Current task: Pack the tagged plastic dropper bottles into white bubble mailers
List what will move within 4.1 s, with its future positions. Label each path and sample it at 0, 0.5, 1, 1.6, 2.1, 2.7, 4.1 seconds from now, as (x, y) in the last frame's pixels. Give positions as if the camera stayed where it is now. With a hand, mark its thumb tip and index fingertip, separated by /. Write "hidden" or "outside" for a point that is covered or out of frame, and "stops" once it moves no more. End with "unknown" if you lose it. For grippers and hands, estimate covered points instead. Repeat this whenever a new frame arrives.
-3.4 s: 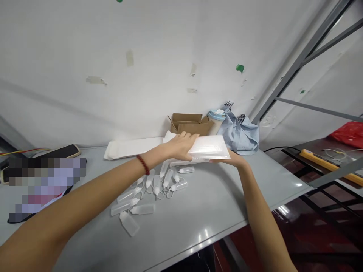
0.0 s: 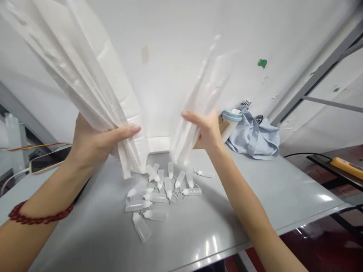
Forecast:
stack of white bubble mailers: (91, 79) (89, 92) (109, 105) (112, 108) (87, 100) (95, 100) (138, 132)
smaller bunch of white bubble mailers: (201, 102) (189, 102) (194, 91) (196, 106) (181, 107) (181, 114) hidden
left hand: (145, 132)/(131, 114) (137, 127)/(124, 107) (123, 117)/(114, 98) (141, 125)/(135, 117) (112, 107)/(120, 104) (118, 104)/(114, 100) (150, 137)/(157, 126)
right hand: (179, 115)/(186, 104) (170, 109)/(186, 95) (187, 93)/(202, 70) (174, 110)/(185, 98) (165, 110)/(180, 92) (173, 106)/(182, 96) (141, 133)/(149, 122)

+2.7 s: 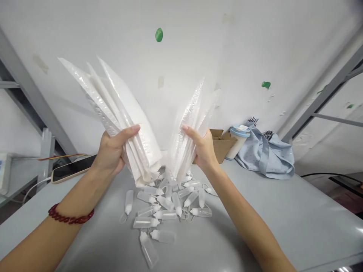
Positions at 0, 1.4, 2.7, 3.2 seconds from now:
stack of white bubble mailers: (120, 121) (152, 148) (106, 109) (102, 111)
left hand: (138, 124)/(135, 120) (163, 153)/(169, 143) (132, 131)/(130, 134) (125, 127)/(126, 127)
right hand: (186, 126)/(193, 115) (155, 150)/(161, 138) (147, 179)/(153, 165) (156, 161)/(156, 163)

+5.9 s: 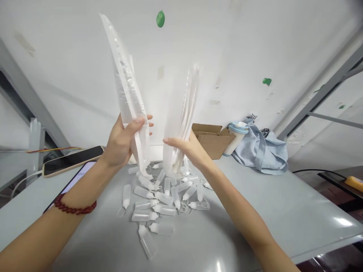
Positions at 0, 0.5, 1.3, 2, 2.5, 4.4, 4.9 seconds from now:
stack of white bubble mailers: (129, 98) (163, 129) (158, 124) (173, 122) (169, 127) (149, 147) (155, 150)
left hand: (145, 116)/(148, 113) (162, 129)/(176, 130) (161, 137)/(166, 134) (156, 135)/(152, 142) (154, 137)/(152, 143) (123, 131)/(121, 132) (143, 142)/(140, 136)

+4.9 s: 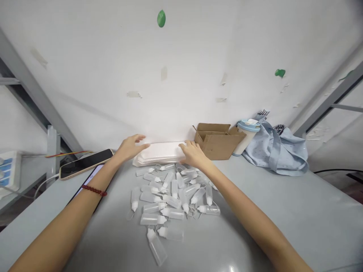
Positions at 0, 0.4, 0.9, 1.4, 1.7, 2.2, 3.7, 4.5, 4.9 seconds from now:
pile of plastic dropper bottles: (172, 196) (172, 196) (172, 196) (172, 196) (188, 203) (215, 188) (217, 177) (214, 173) (216, 179)
left hand: (149, 145)/(146, 138) (150, 159)/(152, 149) (153, 158)/(151, 150) (136, 262)/(156, 188) outside/(183, 200) (235, 226)/(226, 192) (205, 174)/(206, 171) (205, 182)/(208, 172) (201, 199)/(205, 189)
right hand: (181, 162)/(180, 148) (183, 155)/(181, 147) (181, 147)/(183, 139) (225, 206)/(222, 179) (211, 258)/(213, 191) (228, 223)/(238, 187) (213, 198)/(230, 167) (211, 195)/(218, 168) (236, 199)/(232, 186)

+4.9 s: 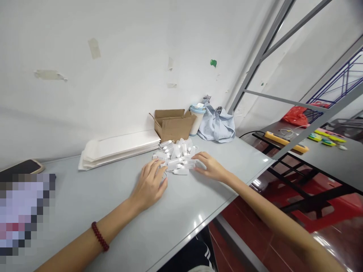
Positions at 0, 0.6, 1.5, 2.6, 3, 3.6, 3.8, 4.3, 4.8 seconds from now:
pile of plastic dropper bottles: (177, 157) (179, 152) (165, 154) stops
handful of plastic dropper bottles: hidden hidden (178, 181) (148, 173) (147, 184) (155, 167) (157, 172) (150, 190) (151, 194)
left hand: (166, 177)/(169, 168) (173, 171)/(176, 164) (161, 162)/(156, 172) (151, 198)/(142, 174) (147, 192)/(140, 185) (147, 203)/(143, 203) (140, 191)/(138, 193) (143, 199)/(142, 211) (142, 198)/(146, 206)
right hand: (194, 168)/(190, 159) (190, 177)/(187, 166) (188, 183)/(182, 179) (141, 183)/(145, 173) (137, 192)/(144, 182) (189, 161)/(179, 158) (196, 164)/(193, 147) (179, 163)/(177, 145) (184, 159)/(183, 149)

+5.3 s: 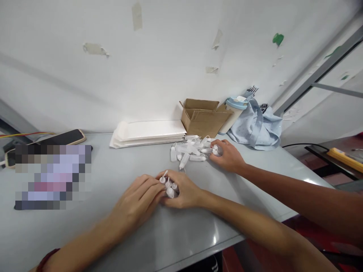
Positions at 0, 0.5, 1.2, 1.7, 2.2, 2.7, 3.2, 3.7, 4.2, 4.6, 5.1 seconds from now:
handful of plastic dropper bottles: (170, 187) (167, 190) (167, 188) (174, 178) (165, 190) (166, 195) (166, 193) (164, 190) (165, 192) (165, 198) (167, 196)
left hand: (161, 191)/(167, 192) (154, 191)/(156, 195) (165, 197)/(159, 208) (157, 189)/(155, 202) (159, 191)/(150, 206) (162, 191)/(157, 200) (157, 187)/(149, 201) (165, 195)/(165, 201) (156, 195)/(153, 204) (155, 193)/(153, 198) (152, 192)/(153, 200)
right hand: (212, 155)/(211, 148) (216, 153)/(214, 148) (185, 179)/(181, 172) (178, 181)/(171, 175) (168, 190)/(163, 183) (165, 197)/(160, 188) (168, 197)/(165, 187) (167, 195)/(162, 187) (167, 195)/(164, 183) (162, 202)/(157, 186) (166, 198)/(162, 188)

